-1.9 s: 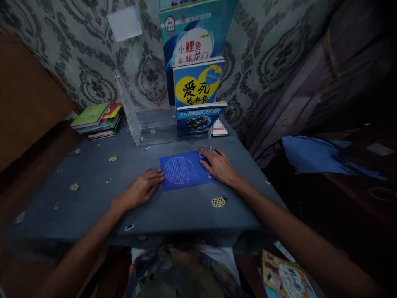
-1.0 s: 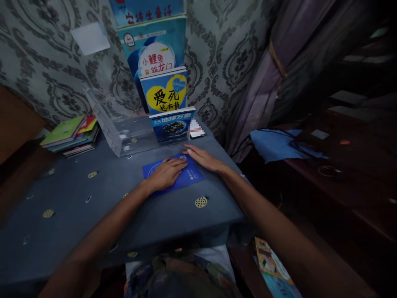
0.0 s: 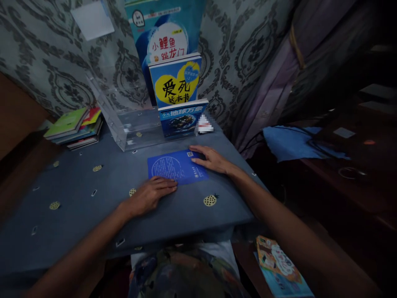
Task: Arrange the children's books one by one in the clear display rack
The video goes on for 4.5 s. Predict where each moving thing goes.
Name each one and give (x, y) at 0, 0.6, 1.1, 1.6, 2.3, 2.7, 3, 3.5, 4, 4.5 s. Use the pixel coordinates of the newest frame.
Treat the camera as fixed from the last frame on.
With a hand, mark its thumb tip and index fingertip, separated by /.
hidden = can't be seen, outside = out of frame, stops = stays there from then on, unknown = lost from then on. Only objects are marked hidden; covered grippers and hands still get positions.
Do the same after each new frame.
dark blue booklet: (177, 169) (176, 169) (173, 169) (177, 169) (171, 157) (178, 182) (178, 182) (179, 183) (179, 181) (182, 183)
left hand: (161, 192)/(180, 190) (144, 193)/(157, 190) (152, 194)/(160, 188) (165, 188)/(173, 172) (156, 162)/(156, 155) (159, 165)/(163, 160) (161, 164)/(168, 152) (166, 165)/(175, 156) (167, 166)/(170, 158) (175, 160)/(173, 156)
right hand: (191, 160)/(186, 148) (151, 185)/(146, 171) (185, 163)/(184, 152) (188, 157)/(185, 152) (217, 131)/(209, 133) (191, 153)/(187, 149) (162, 178)/(155, 165) (190, 168)/(188, 155) stops

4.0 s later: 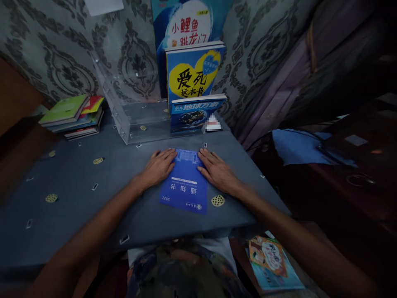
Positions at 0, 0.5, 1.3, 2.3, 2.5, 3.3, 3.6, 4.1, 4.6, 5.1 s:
dark blue booklet: (185, 179) (188, 181) (182, 174) (180, 177) (184, 184) (179, 182) (185, 184) (185, 184) (188, 178) (190, 159)
left hand: (173, 163)/(177, 154) (182, 157)/(180, 152) (158, 166)/(161, 161) (163, 168)/(159, 165) (170, 190)/(167, 185) (166, 166)/(169, 166) (167, 170)/(169, 169) (168, 171)/(170, 170) (176, 170)/(171, 167) (176, 155)/(169, 153)
right hand: (197, 167)/(194, 153) (199, 167)/(194, 154) (187, 171)/(179, 163) (208, 175)/(203, 164) (202, 160)/(199, 154) (195, 172)/(188, 164) (173, 189)/(171, 169) (190, 197)/(190, 170) (203, 182)/(205, 161) (203, 154)/(203, 154)

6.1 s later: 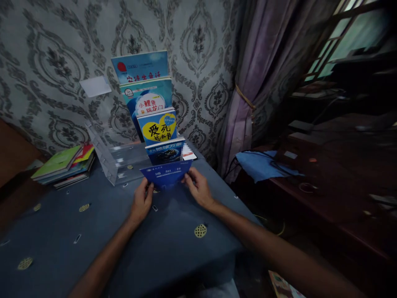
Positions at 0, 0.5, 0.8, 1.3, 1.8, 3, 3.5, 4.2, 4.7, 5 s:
dark blue booklet: (166, 177) (164, 154) (164, 147) (165, 146) (164, 148) stops
left hand: (154, 183)/(156, 184) (151, 162)/(153, 163) (147, 150)/(149, 150) (150, 153)/(153, 154) (149, 156)/(151, 157) (148, 154)/(150, 153) (149, 156)/(149, 156) (149, 158)/(149, 158) stops
right hand: (185, 174)/(182, 176) (177, 150)/(176, 152) (176, 140)/(174, 143) (177, 143)/(177, 147) (177, 145)/(175, 147) (178, 144)/(174, 144) (177, 147)/(177, 143) (178, 152)/(177, 144) stops

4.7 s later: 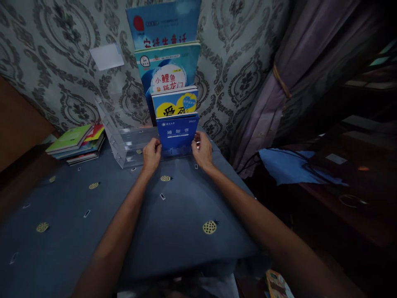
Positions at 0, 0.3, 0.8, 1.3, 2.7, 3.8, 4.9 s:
right hand: (193, 141)/(192, 132) (194, 141)/(193, 131) (195, 141)/(192, 130) (194, 141)/(191, 131) (196, 141)/(193, 134) (198, 141)/(195, 138) (196, 144)/(193, 143)

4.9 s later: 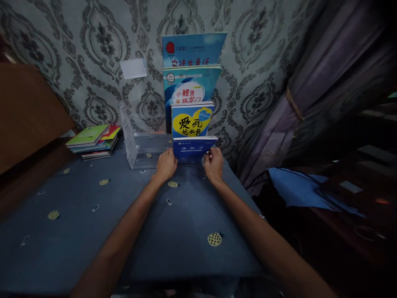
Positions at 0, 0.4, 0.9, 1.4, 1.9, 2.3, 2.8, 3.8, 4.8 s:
lime green book: (87, 135) (87, 135) (87, 135) (87, 134) (86, 136) (89, 149) (102, 170) (107, 171) (111, 198)
left hand: (174, 157)/(176, 154) (173, 158)/(176, 153) (110, 154)/(113, 148) (101, 147)/(90, 133) (88, 146)/(93, 144) (94, 165)/(99, 163) (108, 181)/(109, 182) (114, 159)/(113, 156) (122, 180)/(122, 173)
right hand: (207, 154)/(203, 153) (203, 167)/(200, 160) (183, 183)/(178, 183) stops

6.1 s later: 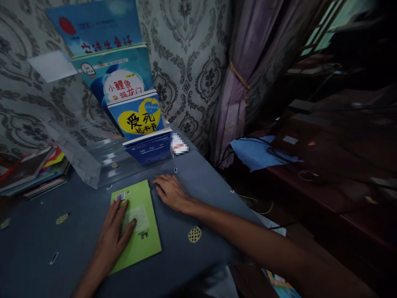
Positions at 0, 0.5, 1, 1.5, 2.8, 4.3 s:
lime green book: (134, 223) (154, 206) (154, 207) (150, 202) (146, 205) (148, 206)
left hand: (130, 220)/(128, 200) (153, 203)/(154, 185) (157, 189)/(161, 177) (174, 204)/(167, 187) (174, 209)/(171, 206) (175, 213)/(172, 206)
right hand: (157, 188)/(152, 186) (167, 177)/(163, 176) (172, 173)/(173, 174) (168, 184)/(167, 187) (165, 192)/(167, 195) (177, 201)/(178, 207)

